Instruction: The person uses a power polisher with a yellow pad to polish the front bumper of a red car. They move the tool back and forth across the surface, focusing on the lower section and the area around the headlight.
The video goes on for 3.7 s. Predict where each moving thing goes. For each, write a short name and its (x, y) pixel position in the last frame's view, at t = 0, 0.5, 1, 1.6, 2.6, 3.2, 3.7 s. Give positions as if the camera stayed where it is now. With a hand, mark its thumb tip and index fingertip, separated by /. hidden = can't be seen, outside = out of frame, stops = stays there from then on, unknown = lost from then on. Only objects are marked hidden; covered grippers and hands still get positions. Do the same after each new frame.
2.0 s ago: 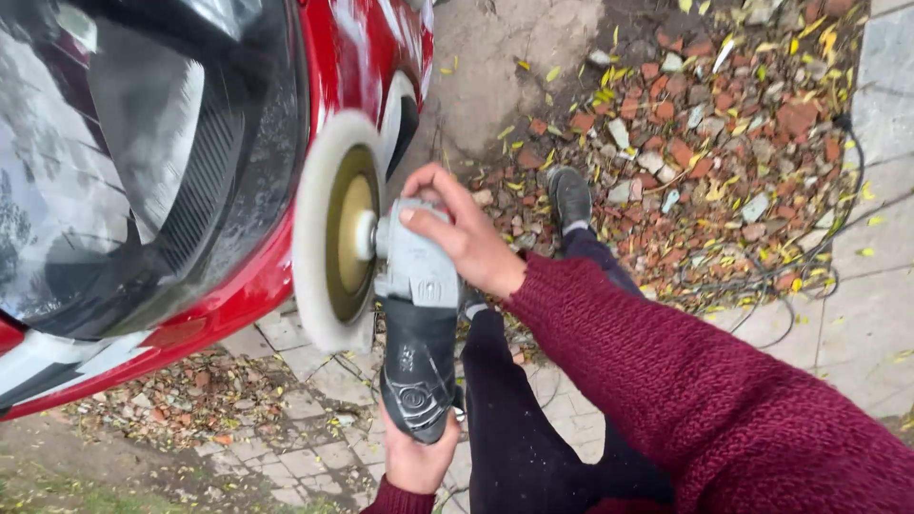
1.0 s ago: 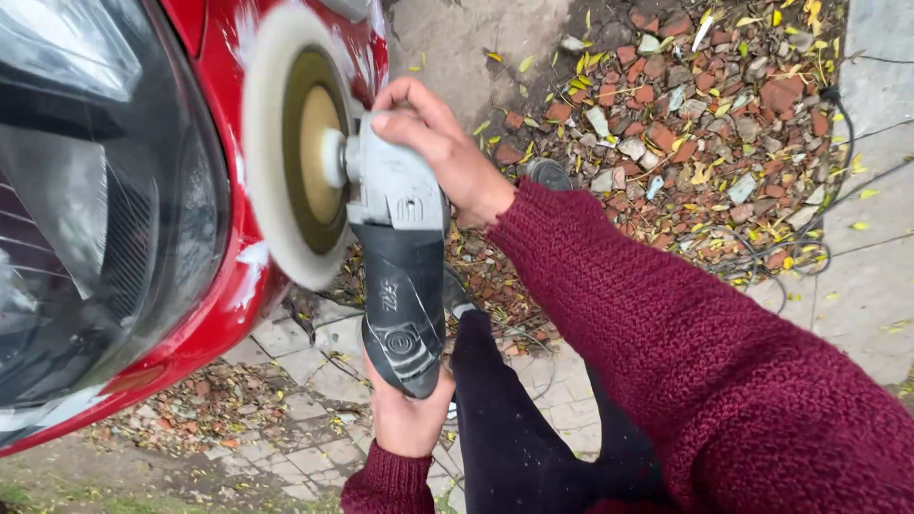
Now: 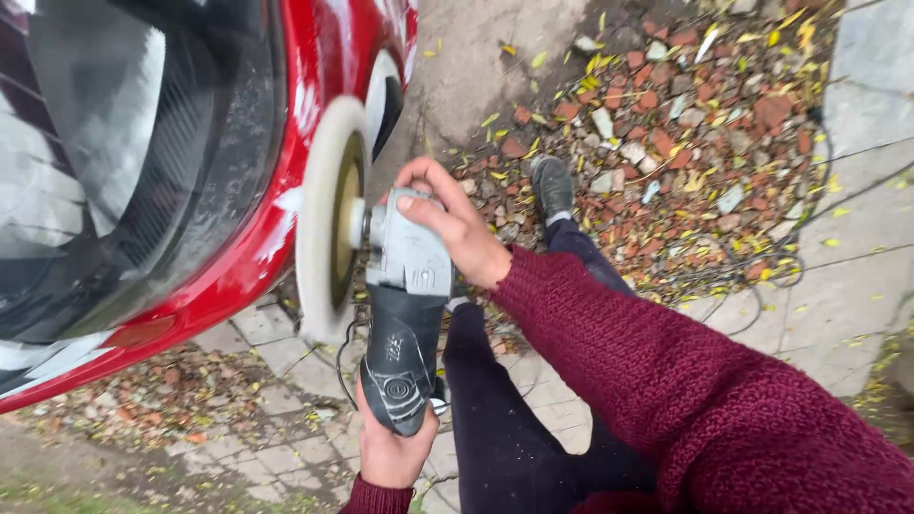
power polisher with yellow pad: (397, 264) (398, 258) (303, 376) (369, 263) (296, 359) (362, 207) (322, 340)
left hand: (429, 407)/(358, 365) (430, 395)/(362, 352) (307, 482)/(254, 435) (378, 388)/(321, 340) (307, 453)/(271, 407) (430, 362)/(415, 339) (337, 444)/(294, 402)
right hand: (402, 205)/(400, 189) (397, 197)/(392, 176) (322, 330)/(320, 314) (393, 215)/(386, 196) (300, 335)/(305, 310) (360, 140)/(360, 122) (324, 307)/(324, 286)

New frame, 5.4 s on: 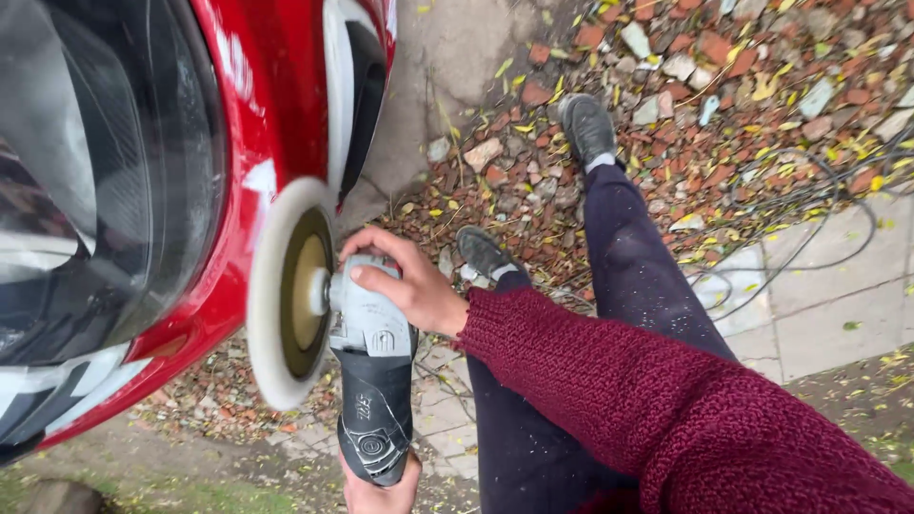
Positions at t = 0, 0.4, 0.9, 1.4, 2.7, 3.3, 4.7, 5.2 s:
power polisher with yellow pad: (357, 328) (356, 324) (347, 129) (339, 244) (370, 216) (378, 366) (315, 366) (337, 352)
right hand: (356, 276)/(346, 261) (358, 272)/(348, 258) (318, 22)/(308, 25) (326, 147)/(323, 140) (374, 126)/(361, 122) (359, 346)/(359, 320) (242, 453)/(211, 417) (258, 421)/(229, 383)

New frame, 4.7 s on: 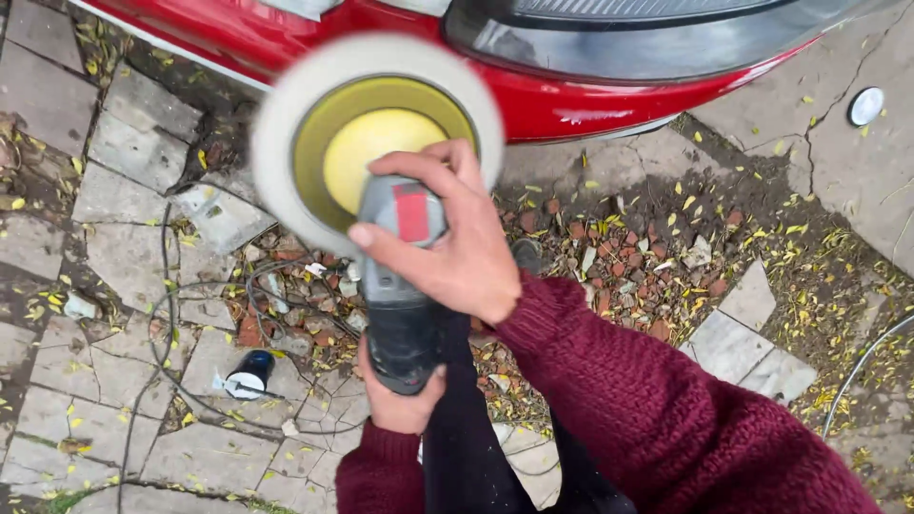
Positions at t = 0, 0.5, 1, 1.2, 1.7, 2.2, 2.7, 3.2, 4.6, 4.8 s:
power polisher with yellow pad: (396, 228) (481, 248) (608, 265) (518, 256) (567, 265) (766, 245) outside (719, 247) (614, 263) (531, 266)
left hand: (442, 371)/(368, 328) (531, 418)/(452, 368) (661, 477)/(549, 398) (608, 463)/(489, 406) (647, 465)/(533, 427) (834, 442)/(695, 383) outside/(831, 312) (826, 418)/(700, 386) (626, 417)/(547, 354) (563, 413)/(488, 363)
right hand: (361, 236)/(381, 170) (472, 236)/(480, 178) (615, 191)/(601, 148) (512, 171)/(499, 121) (596, 193)/(576, 138) (862, 173)/(824, 122) outside (800, 195)/(751, 145) (624, 247)/(635, 193) (526, 264)/(538, 205)

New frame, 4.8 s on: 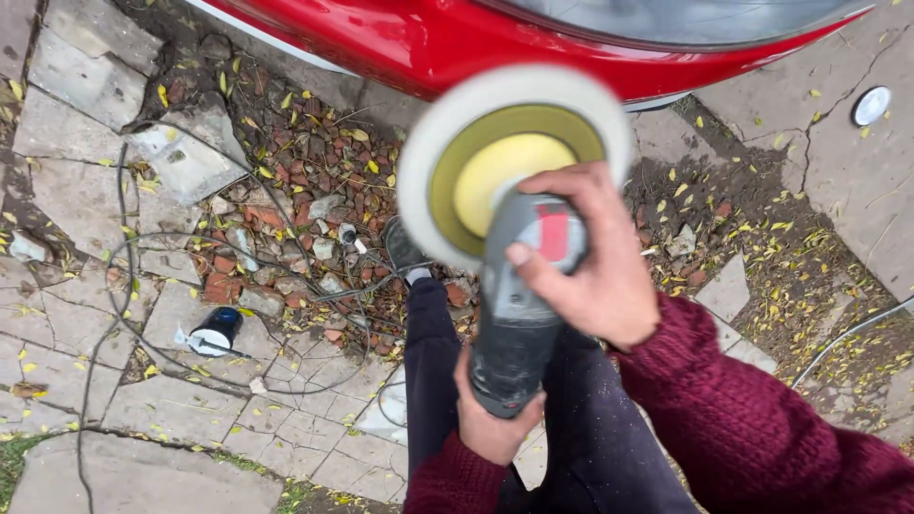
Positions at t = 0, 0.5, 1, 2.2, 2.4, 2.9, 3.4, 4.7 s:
power polisher with yellow pad: (521, 250) (355, 211) (631, 241) (651, 213) (727, 185) (670, 203) (428, 227) (574, 233)
left hand: (539, 400)/(466, 344) (441, 365)/(374, 327) (628, 391)/(549, 331) (618, 334)/(557, 297) (662, 314)/(601, 276) (622, 331)/(563, 297) (488, 356)/(403, 332) (597, 350)/(526, 314)
right hand: (518, 252)/(537, 186) (329, 227)/(345, 137) (675, 241)/(693, 170) (748, 242)/(733, 181) (862, 201)/(836, 141) (800, 229)/(774, 168) (495, 283)/(486, 212) (628, 259)/(623, 204)

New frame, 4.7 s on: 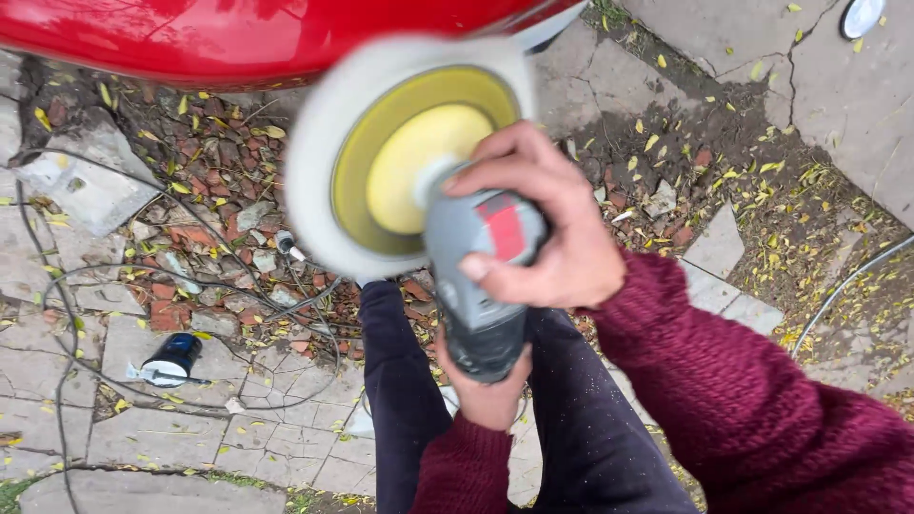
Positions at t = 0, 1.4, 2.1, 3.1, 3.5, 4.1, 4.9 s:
power polisher with yellow pad: (457, 228) (240, 252) (686, 90) (657, 90) (567, 183) (624, 125) (672, 99)
left hand: (529, 354)/(440, 322) (419, 393)/(332, 365) (678, 271)/(585, 255) (651, 264)/(569, 248) (638, 301)/(567, 298) (648, 268)/(564, 261) (667, 251)/(608, 219)
right hand: (474, 272)/(466, 195) (173, 348)/(151, 228) outside (910, 21)/outside (732, 153)/(698, 85) (799, 71)/(739, 30) outside

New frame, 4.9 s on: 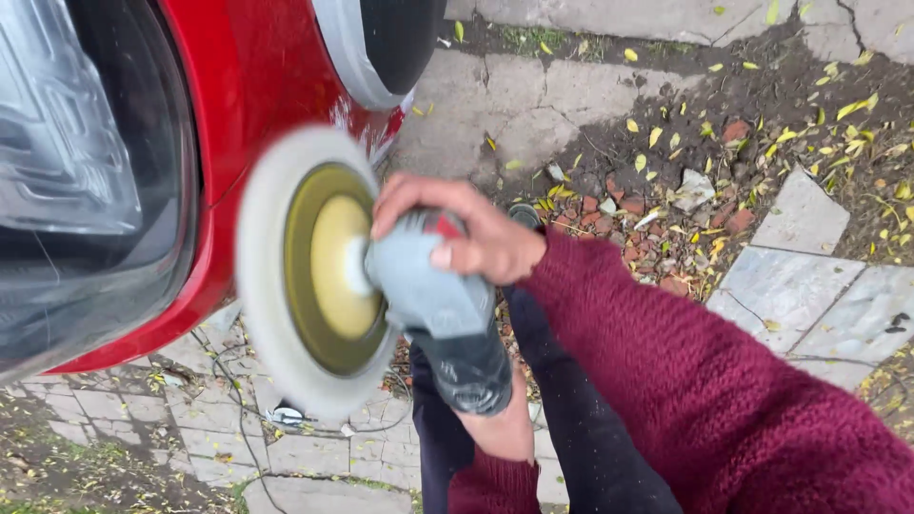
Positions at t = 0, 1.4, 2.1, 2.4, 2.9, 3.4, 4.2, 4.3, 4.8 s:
power polisher with yellow pad: (400, 286) (403, 270) (389, 213) (441, 220) (445, 168) (445, 194) (457, 204) (459, 200) (461, 183)
left hand: (516, 359)/(452, 340) (532, 346)/(498, 328) (502, 307)/(443, 296) (524, 310)/(463, 305) unknown
right hand: (440, 263)/(389, 238) (416, 271)/(380, 236) (450, 182)/(404, 145) (457, 179)/(428, 157) (505, 176)/(441, 110) (471, 173)/(442, 151) (505, 184)/(469, 162) (495, 185)/(464, 169) (484, 171)/(460, 159)

